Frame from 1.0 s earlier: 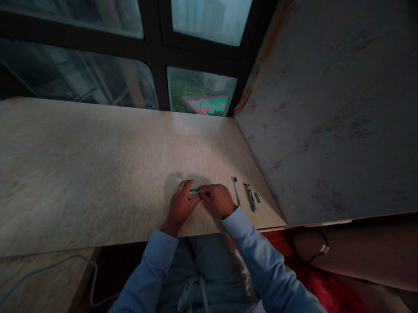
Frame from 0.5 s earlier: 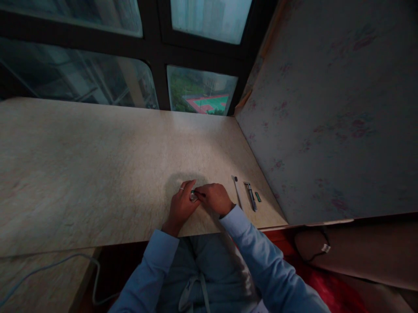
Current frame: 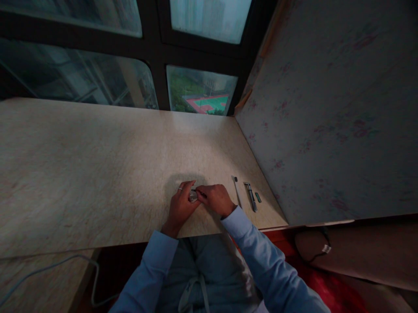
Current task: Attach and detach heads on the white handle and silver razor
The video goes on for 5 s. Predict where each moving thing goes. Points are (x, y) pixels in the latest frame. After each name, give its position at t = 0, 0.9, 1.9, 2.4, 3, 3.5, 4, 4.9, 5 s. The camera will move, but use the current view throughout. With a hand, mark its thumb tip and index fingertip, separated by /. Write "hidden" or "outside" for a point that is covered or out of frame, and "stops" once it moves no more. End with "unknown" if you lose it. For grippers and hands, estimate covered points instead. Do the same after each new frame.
silver razor handle: (251, 197) (251, 197) (251, 197) (251, 197) (251, 197) (251, 197) (251, 204) (215, 190) (208, 191)
black razor cartridge: (195, 191) (232, 211) (252, 208) (250, 209) (250, 208) (250, 208) (254, 208) (255, 206) (253, 205)
clear plastic cartridge case: (193, 196) (195, 191) (221, 179) (254, 176) (257, 181) (260, 183) (260, 183) hidden hidden
left hand: (198, 196)/(195, 182) (200, 195)/(194, 183) (223, 180)/(219, 168) (253, 181)/(252, 168) (257, 185)/(256, 174) (250, 182)/(250, 180) (257, 193)/(249, 192) (218, 184)/(220, 184) (209, 185)/(212, 182)
right hand: (198, 194)/(197, 193) (234, 213)/(233, 215) (254, 212)/(250, 212) (252, 213)/(248, 213) (252, 213)/(248, 212) (251, 213)/(249, 212) (255, 212)/(252, 212) (258, 209)/(254, 209) (257, 208)/(253, 208)

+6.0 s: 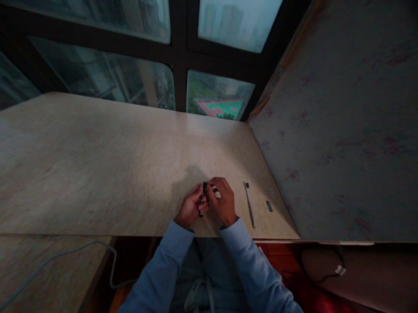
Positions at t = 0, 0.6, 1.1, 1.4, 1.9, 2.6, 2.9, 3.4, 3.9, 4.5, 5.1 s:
silver razor handle: (202, 199) (206, 199) (208, 199) (210, 199) (209, 199) (212, 199) stops
black razor cartridge: (206, 186) (208, 185) (210, 186) (218, 185) (219, 186) (218, 189) (218, 189) stops
left hand: (204, 187)/(205, 190) (207, 186)/(208, 194) (208, 187)/(209, 198) (213, 190)/(213, 198) (207, 188)/(212, 197) (211, 192)/(214, 201) (212, 192)/(214, 200) (213, 193)/(213, 203) (214, 194)/(214, 203) (215, 195)/(210, 207) (215, 197)/(212, 208)
right hand: (210, 187)/(206, 185) (211, 188)/(208, 184) (212, 188)/(212, 183) (221, 188)/(221, 182) (223, 192)/(221, 183) (222, 195)/(220, 185) (223, 195)/(220, 185) (223, 196)/(220, 185) (223, 196)/(220, 186) stops

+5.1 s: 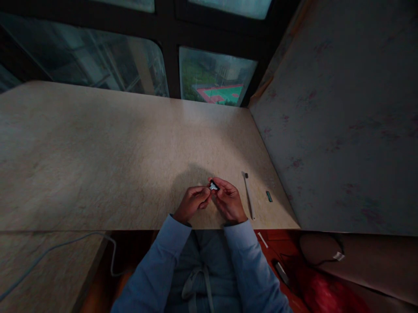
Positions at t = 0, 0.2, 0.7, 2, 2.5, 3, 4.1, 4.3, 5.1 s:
silver razor handle: (208, 194) (209, 194) (210, 193) (210, 193) (207, 189) (211, 189) (263, 190) (261, 188) (259, 191)
black razor cartridge: (215, 184) (216, 184) (216, 184) (218, 181) (208, 173) (204, 174) (259, 177) stops
left hand: (210, 190)/(208, 201) (211, 189)/(208, 201) (211, 187)/(210, 199) (213, 186)/(211, 196) (209, 183)/(211, 184) (213, 186)/(212, 181) (237, 198)/(236, 194) (236, 198)/(237, 195) (236, 200)/(238, 197)
right hand: (217, 192)/(215, 180) (218, 192)/(215, 180) (220, 189)/(217, 178) (223, 187)/(219, 177) (222, 184)/(217, 176) (215, 198)/(218, 185) (263, 195)/(260, 193) (261, 193)/(258, 193) (271, 201)/(265, 190)

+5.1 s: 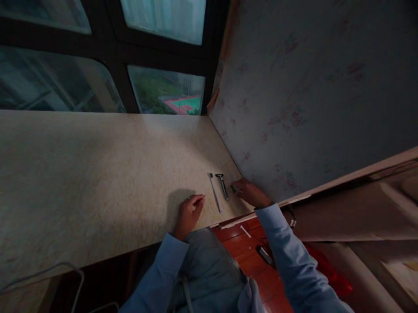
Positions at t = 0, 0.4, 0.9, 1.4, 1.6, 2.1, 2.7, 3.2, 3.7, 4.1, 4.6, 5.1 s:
green razor cartridge: (233, 189) (234, 189) (236, 187) (241, 176) (236, 174) (234, 174) (232, 176) (231, 176) (232, 175) (232, 175) (235, 180) (233, 180)
right hand: (236, 193)/(230, 185) (239, 193)/(231, 190) (236, 193)/(235, 193) (234, 178)/(236, 175) (231, 176)/(234, 176) (229, 176)/(233, 177) (228, 179)/(231, 177) (230, 179)/(231, 176) (232, 182)/(235, 182) (229, 180)/(234, 180) (232, 185)/(234, 182) (206, 196)/(205, 197)

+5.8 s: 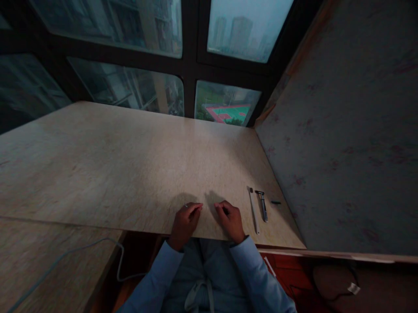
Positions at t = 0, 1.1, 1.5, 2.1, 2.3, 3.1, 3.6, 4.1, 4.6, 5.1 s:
clear plastic cartridge case: (276, 204) (276, 204) (276, 204) (276, 204) (276, 204) (276, 204) (275, 204) (275, 202) (238, 204) (200, 212)
green razor cartridge: (276, 203) (276, 203) (276, 203) (276, 203) (276, 203) (276, 203) (275, 201) (274, 197) (236, 201) (199, 213)
left hand: (200, 209)/(204, 207) (199, 208)/(203, 206) (199, 208)/(202, 206) (200, 208)/(202, 206) (200, 208)/(202, 206) (200, 208)/(201, 206) (201, 209)/(201, 206) (200, 209)/(201, 206) (200, 209)/(203, 207) (198, 223)/(194, 204)
right hand: (216, 205)/(217, 214) (223, 204)/(232, 220) (226, 204)/(235, 221) (226, 202)/(232, 220) (225, 202)/(231, 219) (271, 220)/(262, 231) (271, 205)/(279, 201) (274, 204)/(278, 197) (238, 209)/(239, 197) (206, 220)/(199, 205)

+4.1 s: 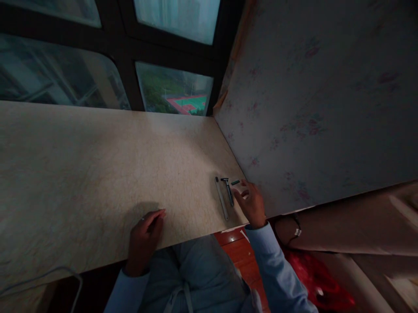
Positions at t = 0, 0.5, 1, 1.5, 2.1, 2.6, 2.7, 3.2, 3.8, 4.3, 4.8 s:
silver razor handle: (229, 193) (229, 193) (229, 193) (229, 193) (229, 193) (229, 193) (229, 193) (228, 191) (203, 195) (146, 197) (139, 203)
black razor cartridge: (225, 179) (225, 179) (225, 179) (225, 179) (225, 179) (225, 179) (225, 179) (225, 180) (197, 182) (141, 187) (138, 186)
clear plastic cartridge case: (238, 187) (203, 199) (162, 222) (134, 228) (114, 207) stops
green razor cartridge: (236, 183) (201, 197) (162, 222) (137, 222) (114, 201) (118, 202) stops
left hand: (163, 217)/(165, 213) (162, 218)/(166, 214) (161, 236)/(153, 215) (136, 235)/(126, 221) (120, 206)/(107, 204) (122, 206)/(108, 203) (123, 206)/(107, 204) (119, 206)/(108, 204) (121, 205)/(109, 202) (121, 208)/(113, 202) (119, 208)/(112, 203)
right hand: (236, 189)/(240, 181) (203, 205)/(204, 192) (170, 228)/(159, 215) (163, 234)/(148, 223) (183, 248)/(176, 249) (185, 248)/(178, 250) (194, 239)/(187, 239) (221, 192)/(229, 183) (203, 196)/(201, 189) (142, 200)/(142, 194) (169, 199)/(170, 190)

